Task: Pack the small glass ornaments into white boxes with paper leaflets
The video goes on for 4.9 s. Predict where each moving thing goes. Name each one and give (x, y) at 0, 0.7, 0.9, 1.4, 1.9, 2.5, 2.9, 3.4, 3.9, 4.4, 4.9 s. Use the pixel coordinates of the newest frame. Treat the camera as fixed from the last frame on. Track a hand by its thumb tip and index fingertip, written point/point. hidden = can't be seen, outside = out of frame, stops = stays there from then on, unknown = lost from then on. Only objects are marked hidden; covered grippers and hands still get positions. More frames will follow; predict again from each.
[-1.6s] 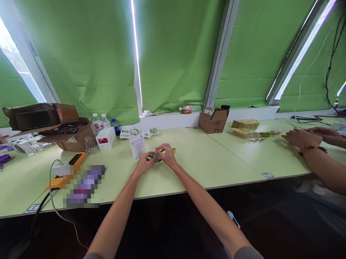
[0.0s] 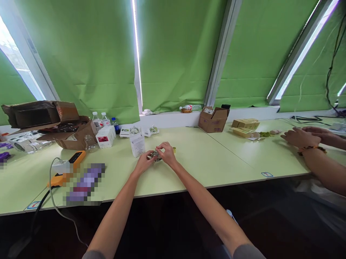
gold bottle cap: (174, 150) (174, 150) (174, 150) (174, 150) (171, 148) (166, 145) (165, 143) (160, 145) (158, 148) stops
right hand: (157, 148)/(158, 151) (158, 149)/(157, 149) (158, 148)/(157, 149) (177, 141)/(174, 140) (174, 151)/(171, 148) (164, 144)/(164, 141) (163, 145)/(162, 140) (160, 147)/(159, 142) (159, 148)/(156, 145) stops

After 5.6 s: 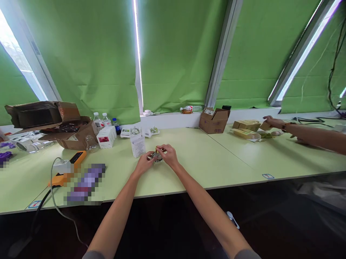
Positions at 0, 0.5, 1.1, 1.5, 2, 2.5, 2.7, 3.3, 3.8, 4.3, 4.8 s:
small clear glass perfume bottle: (156, 157) (156, 157) (158, 155) (162, 153) (165, 151) (166, 151) (166, 150) hidden hidden hidden hidden
gold bottle cap: (157, 150) (157, 148) (159, 148) (164, 145) (168, 143) stops
small white printed box: (138, 145) (138, 145) (138, 143) (138, 143) (139, 144) (145, 143) (151, 146) (153, 147) stops
left hand: (158, 157)/(157, 154) (157, 157)/(157, 153) (141, 150)/(139, 150) (141, 149)/(131, 145) (141, 150)/(135, 147) (145, 152)/(142, 148) (148, 154)/(146, 148) (150, 154)/(148, 149) (151, 156)/(151, 150) (150, 155)/(152, 150) (150, 151)/(153, 150)
right hand: (158, 149)/(157, 149) (157, 151)/(157, 147) (158, 151)/(159, 151) (162, 148)/(164, 148) (167, 147)/(169, 148) (169, 145)/(167, 140) (164, 148)/(161, 143) (158, 152)/(157, 148) (158, 151)/(157, 146) stops

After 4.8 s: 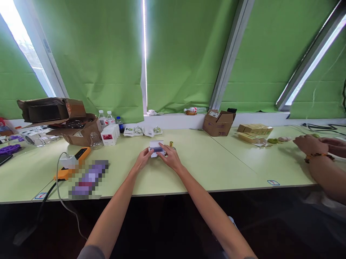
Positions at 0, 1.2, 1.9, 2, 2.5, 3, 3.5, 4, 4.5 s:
small clear glass perfume bottle: hidden (167, 152) (169, 150) (169, 150) (168, 151) (164, 146) (162, 146) (160, 148) (159, 150)
gold bottle cap: (171, 144) (171, 144) (171, 144) (171, 145) (170, 145) (168, 144) (167, 145) (165, 147) (164, 149)
small white printed box: (156, 149) (153, 147) (148, 144) (148, 144) (150, 146) (151, 147) (151, 148) stops
left hand: (153, 150)/(156, 150) (150, 154)/(149, 147) (148, 152)/(146, 147) (148, 152)/(146, 147) (148, 153)/(146, 147) (146, 154)/(146, 147) (147, 154)/(148, 147) (150, 154)/(149, 148) (151, 155)/(148, 147)
right hand: (159, 153)/(159, 143) (169, 146)/(166, 146) (169, 151)/(171, 146) (169, 151)/(170, 147) (168, 151)/(169, 148) (165, 148)/(167, 144) (163, 149)/(165, 145) (162, 151)/(163, 146) (161, 153)/(161, 148)

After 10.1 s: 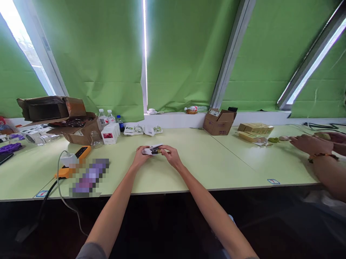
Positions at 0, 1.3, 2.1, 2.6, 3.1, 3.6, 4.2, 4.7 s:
right hand: (162, 150)/(158, 149) (160, 151)/(158, 150) (160, 151)/(157, 151) (160, 152)/(157, 152) (159, 153)/(157, 153) (158, 153)/(157, 153) (158, 154)/(157, 156) (158, 154)/(157, 157)

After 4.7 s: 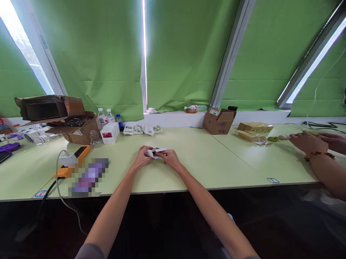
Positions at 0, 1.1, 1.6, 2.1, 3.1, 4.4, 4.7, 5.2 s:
left hand: (155, 159)/(153, 150) (156, 155)/(155, 149) (155, 153)/(156, 148) (154, 151)/(157, 148) (152, 147)/(154, 148) (154, 149)/(154, 146) stops
right hand: (157, 153)/(157, 157) (162, 148)/(162, 154) (164, 147)/(162, 148) (162, 150)/(161, 142) (160, 152)/(158, 145) stops

